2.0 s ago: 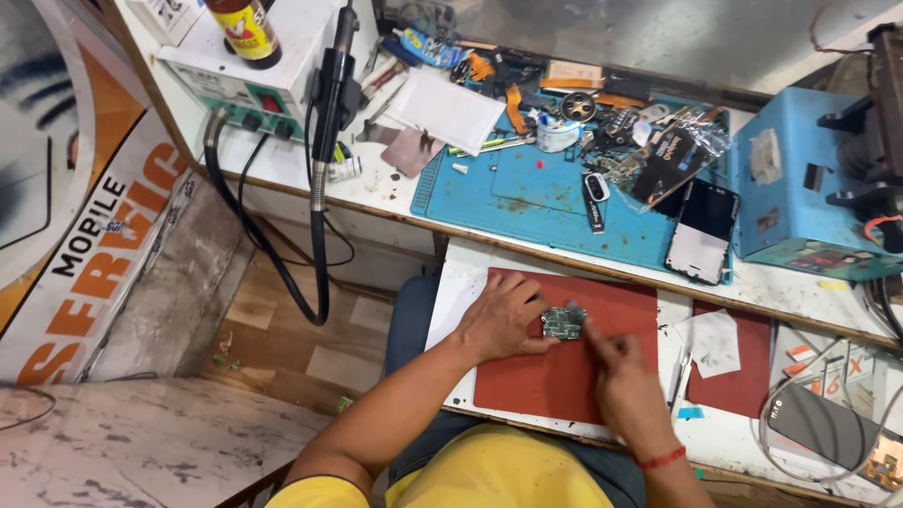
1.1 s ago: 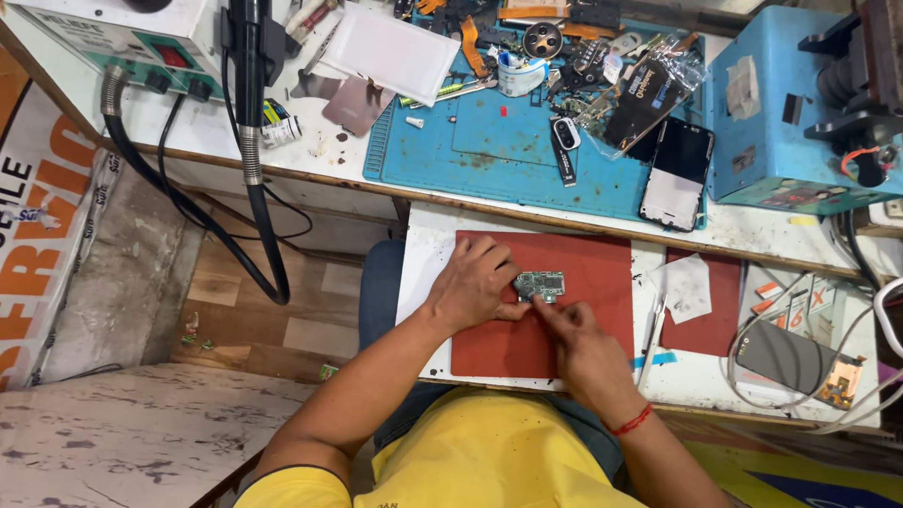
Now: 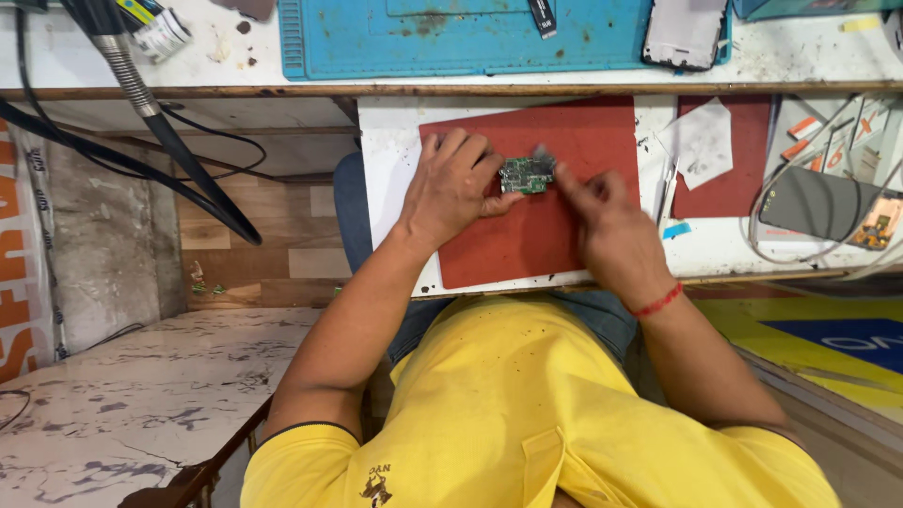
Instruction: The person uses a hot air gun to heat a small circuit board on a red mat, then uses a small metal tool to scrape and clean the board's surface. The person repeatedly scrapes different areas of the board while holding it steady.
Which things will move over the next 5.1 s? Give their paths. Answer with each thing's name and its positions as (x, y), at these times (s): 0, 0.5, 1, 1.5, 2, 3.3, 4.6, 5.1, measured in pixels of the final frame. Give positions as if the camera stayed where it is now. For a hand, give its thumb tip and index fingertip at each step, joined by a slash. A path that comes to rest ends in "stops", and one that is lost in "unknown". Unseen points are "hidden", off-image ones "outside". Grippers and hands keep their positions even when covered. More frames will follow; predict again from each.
small cleaning brush: (552, 164) (530, 190) (547, 165) (547, 164) (515, 195) (529, 166) (539, 162) (530, 161)
left hand: (516, 201)/(500, 166) (516, 210)/(493, 167) (516, 217)/(490, 174) (512, 214)/(488, 178) (508, 214)/(487, 177) stops
right hand: (586, 225)/(551, 183) (566, 231)/(538, 188) (580, 221)/(549, 178) (581, 225)/(547, 179) (561, 235)/(525, 196) (572, 214)/(538, 174) (568, 227)/(536, 184) (565, 218)/(529, 179)

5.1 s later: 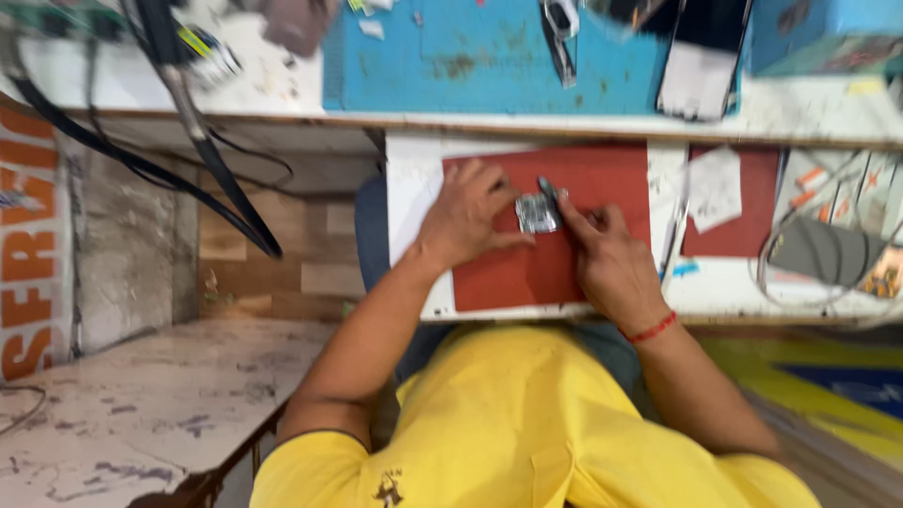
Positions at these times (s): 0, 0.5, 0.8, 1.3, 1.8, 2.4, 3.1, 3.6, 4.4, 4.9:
small cleaning brush: (553, 195) (556, 197) (540, 226) (545, 221) (564, 224) (536, 225) (538, 220) (534, 223) (535, 223) (548, 212)

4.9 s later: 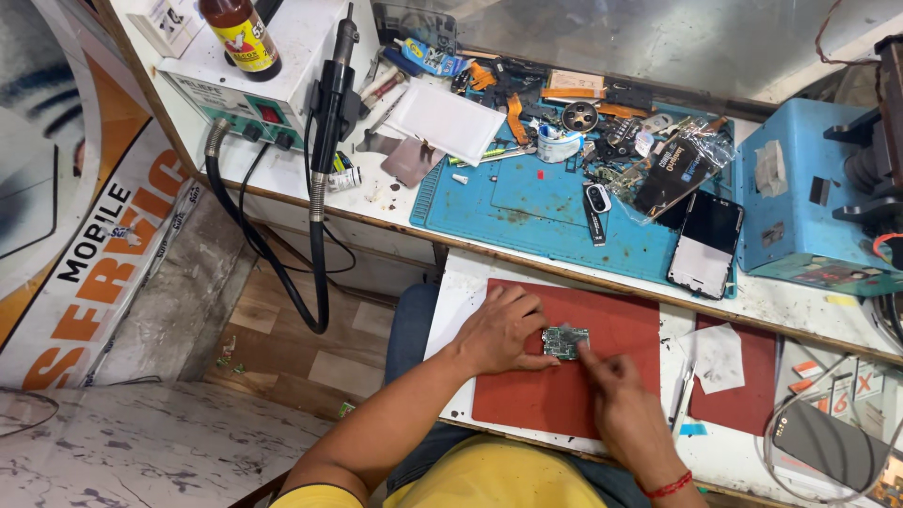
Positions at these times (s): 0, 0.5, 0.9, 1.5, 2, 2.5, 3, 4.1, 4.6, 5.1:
small cleaning brush: (576, 343) (576, 346) (588, 332) (564, 349) (574, 341) (584, 336) (588, 330) (581, 328) (581, 332) (568, 342)

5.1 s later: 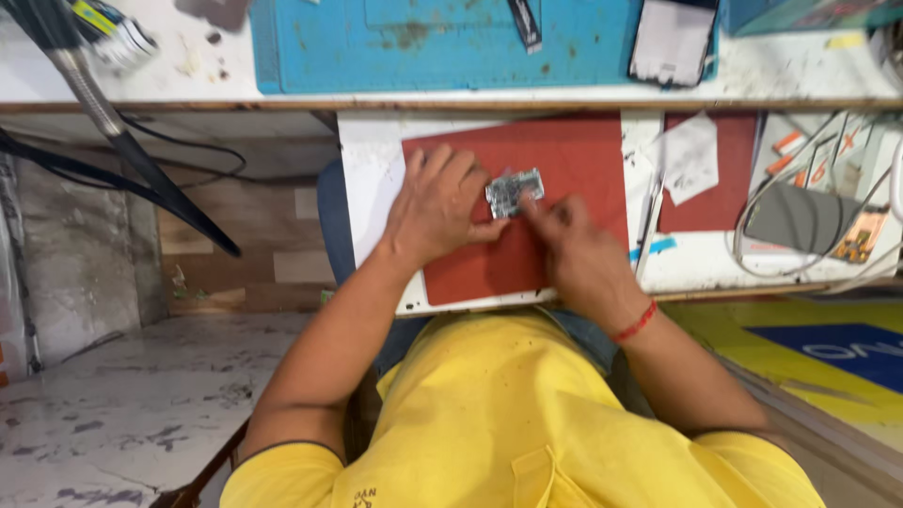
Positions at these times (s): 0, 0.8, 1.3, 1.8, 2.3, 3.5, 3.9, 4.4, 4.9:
small cleaning brush: (519, 196) (519, 203) (535, 176) (536, 171) (516, 184) (523, 173) (525, 208) (518, 203) (386, 319)
right hand: (556, 241)/(526, 195) (555, 242)/(526, 200) (567, 249)/(537, 200) (563, 230)/(537, 188) (550, 233)/(518, 193) (557, 223)/(527, 186) (562, 246)/(530, 201) (565, 241)/(531, 198) (490, 320)/(435, 309)

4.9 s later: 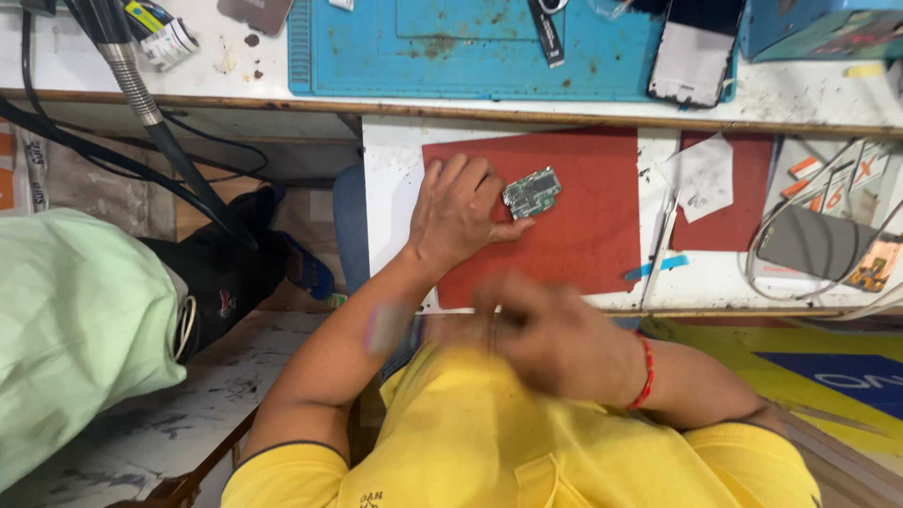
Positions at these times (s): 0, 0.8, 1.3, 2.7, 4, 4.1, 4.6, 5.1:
small green circuit board: (532, 192) (530, 198) (531, 198) (539, 196) (535, 204) stops
small cleaning brush: (402, 330) (535, 217) (540, 205) (525, 214) (531, 215) (556, 192) stops
right hand: (507, 336)/(452, 322) (572, 252)/(538, 212) (577, 251)/(544, 210) (575, 257)/(534, 215) (571, 249)/(545, 213) (584, 245)/(559, 204) stops

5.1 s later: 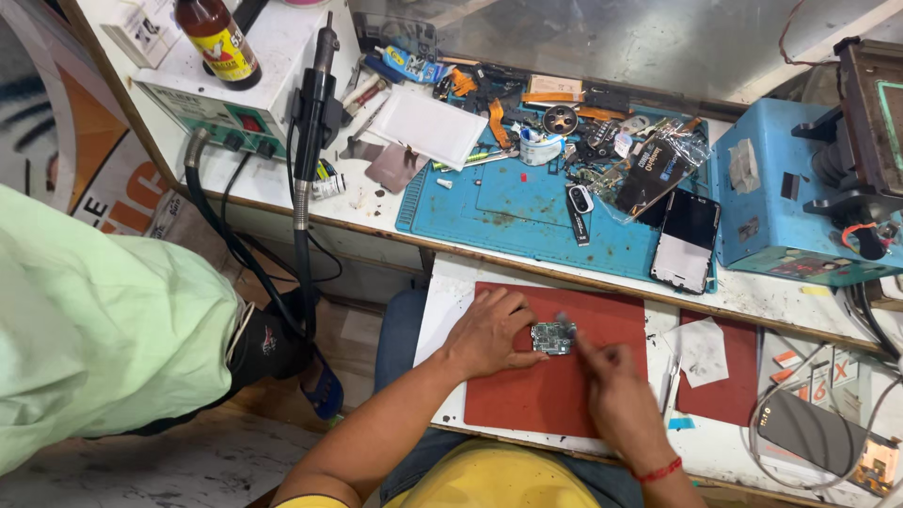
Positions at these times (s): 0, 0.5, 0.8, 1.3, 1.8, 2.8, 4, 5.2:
small cleaning brush: (570, 327) (553, 340) (565, 332) (558, 337) (561, 333) (553, 341) (547, 339) (559, 338)

